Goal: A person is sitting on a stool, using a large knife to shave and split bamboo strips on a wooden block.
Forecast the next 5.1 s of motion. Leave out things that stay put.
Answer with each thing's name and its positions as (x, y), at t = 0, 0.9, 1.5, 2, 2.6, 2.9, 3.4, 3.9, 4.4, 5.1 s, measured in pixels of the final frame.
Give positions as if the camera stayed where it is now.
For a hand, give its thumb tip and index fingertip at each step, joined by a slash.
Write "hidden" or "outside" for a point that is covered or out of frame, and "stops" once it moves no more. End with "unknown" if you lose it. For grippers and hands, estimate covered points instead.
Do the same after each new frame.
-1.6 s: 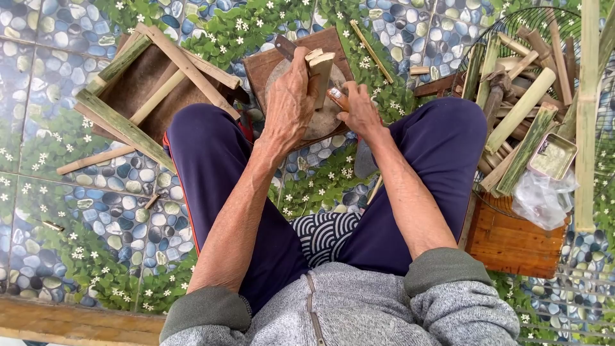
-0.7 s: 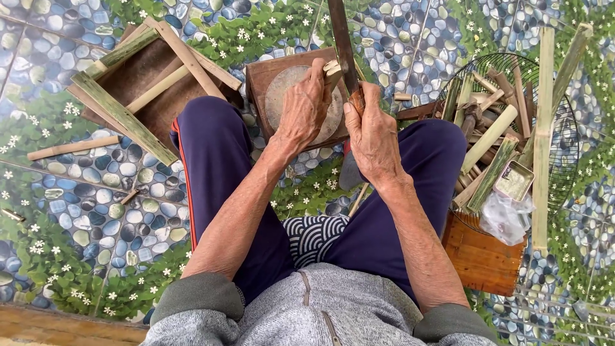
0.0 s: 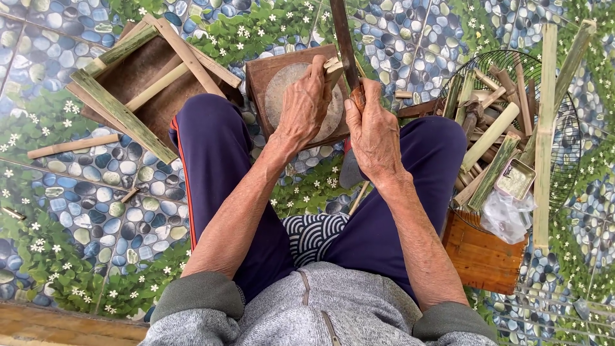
large knife with wooden handle: (349, 63) (347, 64) (348, 66) (345, 75) (346, 76) (364, 99) (338, 117) (320, 117) (365, 87) (350, 80)
greenish bamboo strip: (332, 79) (332, 78) (333, 79) (329, 86) (326, 86) (322, 88) (318, 85) (318, 84) (325, 87) (329, 85)
pale bamboo strip: (329, 65) (328, 65) (329, 65) (325, 68) (323, 66) (316, 67) (310, 64) (311, 64) (321, 68) (326, 69)
left hand: (330, 78)/(325, 72) (331, 76)/(323, 72) (327, 80)/(326, 71) (329, 80)/(325, 74) (318, 81)/(321, 71) (313, 84)/(309, 56) (309, 81)/(301, 50) (310, 81)/(306, 55) (325, 81)/(320, 72) (323, 84)/(323, 74)
right hand: (349, 103)/(356, 86) (348, 102)/(355, 85) (344, 101)/(356, 93) (338, 106)/(349, 98) (339, 101)/(348, 94) (351, 118)/(353, 114) (334, 138)/(338, 130) (318, 144)/(323, 138) (355, 113)/(359, 108) (344, 101)/(352, 98)

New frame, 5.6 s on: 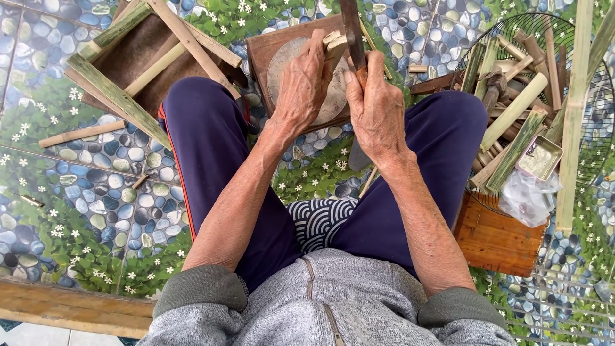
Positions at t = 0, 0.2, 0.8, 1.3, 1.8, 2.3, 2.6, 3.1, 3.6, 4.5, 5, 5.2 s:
large knife with wooden handle: (357, 50) (358, 50) (353, 42) (360, 47) (356, 47) (352, 44) (341, 54) (346, 48) (347, 30) (347, 22) (356, 34) (356, 40)
greenish bamboo strip: (333, 57) (334, 57) (332, 57) (335, 56) (334, 56) (334, 56) (328, 70) (330, 67) (328, 67) (333, 69) (333, 65) (334, 71)
pale bamboo strip: (330, 40) (330, 40) (329, 40) (331, 38) (331, 39) (332, 39) (330, 50) (334, 46) (326, 48) (327, 68) stops
left hand: (325, 58)/(325, 46) (328, 56)/(325, 40) (326, 64)/(321, 29) (327, 61)/(326, 40) (327, 63)/(325, 36) (332, 57)/(327, 44) (328, 66)/(325, 50) (326, 62)/(323, 54) (328, 52)/(320, 47) (268, 19)/(247, 1) unknown
right hand: (347, 75)/(357, 68) (350, 73)/(358, 59) (340, 60)/(353, 40) (349, 68)/(359, 41) (346, 70)/(352, 45) (344, 71)/(351, 45) (338, 85)/(346, 59) (339, 78)/(352, 63) (341, 70)/(351, 59) (346, 74)/(352, 62) (353, 69)/(362, 69) (349, 72)/(358, 74)

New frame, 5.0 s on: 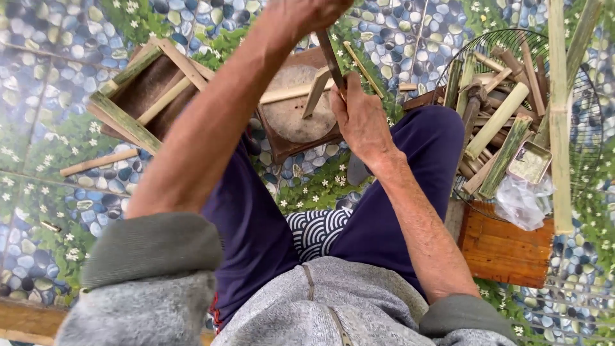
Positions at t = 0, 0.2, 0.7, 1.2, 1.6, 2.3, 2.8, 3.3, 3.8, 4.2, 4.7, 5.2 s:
large knife with wooden handle: (333, 65) (334, 70) (332, 68) (341, 70) (343, 78) (333, 79) (446, 78) (440, 71) (333, 68) (329, 75) (360, 79) (387, 86)
greenish bamboo strip: (316, 92) (318, 97) (315, 95) (322, 93) (323, 100) (318, 103) (386, 106) (375, 95) (317, 91) (322, 94) (344, 80) (355, 90)
right hand: (334, 95)/(343, 94) (331, 97)/(340, 99) (329, 95)/(338, 96) (337, 103)/(342, 104) (341, 105)/(342, 106) (335, 110)/(343, 107) (430, 107)/(433, 112) (419, 95)/(440, 116) (332, 101)/(339, 102) (333, 113)/(338, 111) (353, 101)/(360, 113) (375, 97)/(387, 110)

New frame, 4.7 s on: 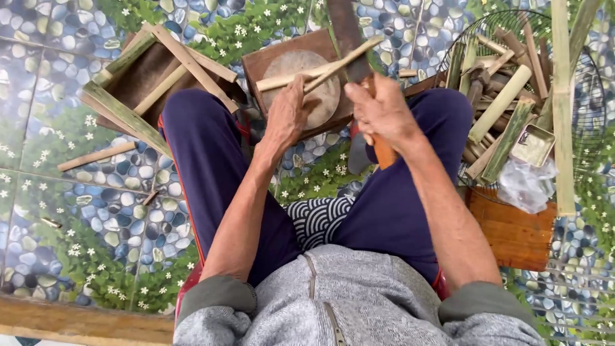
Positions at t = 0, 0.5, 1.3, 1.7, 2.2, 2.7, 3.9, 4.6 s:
large knife with wooden handle: (357, 62) (385, 69) (335, 72) (394, 59) (380, 59) (333, 52) (345, 63) (319, 69)
greenish bamboo strip: (340, 65) (352, 75) (329, 64) (353, 68) (333, 68) (324, 52) (358, 36) (326, 61)
left hand: (322, 105)/(312, 84) (315, 98)/(310, 99) (291, 85)/(282, 65) (328, 97)/(318, 93) (314, 98)/(316, 93) (261, 78)/(258, 46) (304, 80)/(298, 84) (251, 58)/(251, 44)
right hand: (350, 86)/(357, 98) (373, 82)/(385, 94) (323, 91)/(331, 73) (376, 79)/(387, 80) (364, 82)/(369, 34) (329, 71)/(336, 70) (337, 99)/(342, 93) (318, 106)/(326, 96)

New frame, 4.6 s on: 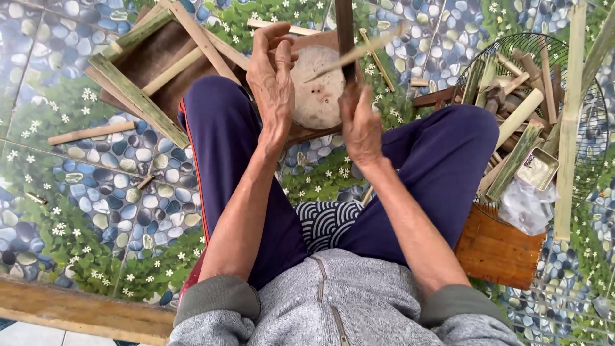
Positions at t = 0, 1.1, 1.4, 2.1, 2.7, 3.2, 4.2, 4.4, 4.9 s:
large knife with wooden handle: (348, 62) (345, 78) (340, 75) (347, 67) (371, 61) (359, 75) (327, 88) (325, 82) (326, 81)
greenish bamboo strip: (356, 54) (348, 71) (346, 70) (367, 56) (393, 47) (382, 65) (340, 85) (341, 87) (335, 78)
left hand: (286, 41)/(287, 26) (298, 40)/(300, 27) (309, 48)/(310, 34) (341, 62)/(333, 45) (288, 61)/(298, 32) (287, 81)/(307, 36) (343, 87)/(347, 78) (343, 87)/(348, 74) (305, 90)/(322, 62)
right hand: (342, 99)/(350, 90) (354, 102)/(361, 93) (347, 106)/(357, 98) (349, 104)/(354, 100) (355, 94)/(365, 83) (347, 107)/(359, 89) (334, 123)/(341, 117) (334, 122)/(342, 123) (333, 125)/(342, 129)

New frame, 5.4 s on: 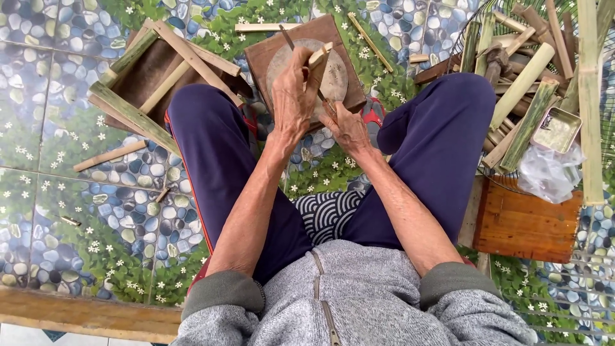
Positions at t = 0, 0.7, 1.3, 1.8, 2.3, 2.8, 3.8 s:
large knife with wooden handle: (307, 73) (312, 66) (314, 73) (319, 68) (303, 76) (310, 79) (328, 76)
greenish bamboo strip: (316, 71) (323, 59) (314, 56) (339, 67) (312, 74) (308, 89) (290, 73)
left hand: (323, 60)/(315, 66) (310, 50)/(302, 43) (296, 67)/(280, 36) (326, 70)/(302, 29) (318, 66)/(309, 66) (312, 78)/(313, 83) (282, 57)/(278, 58)
right hand: (320, 115)/(335, 116) (326, 105)/(333, 102) (324, 112)/(335, 111) (323, 105)/(331, 101) (317, 116)/(329, 118) (319, 110)/(330, 118) (330, 107)/(335, 101)

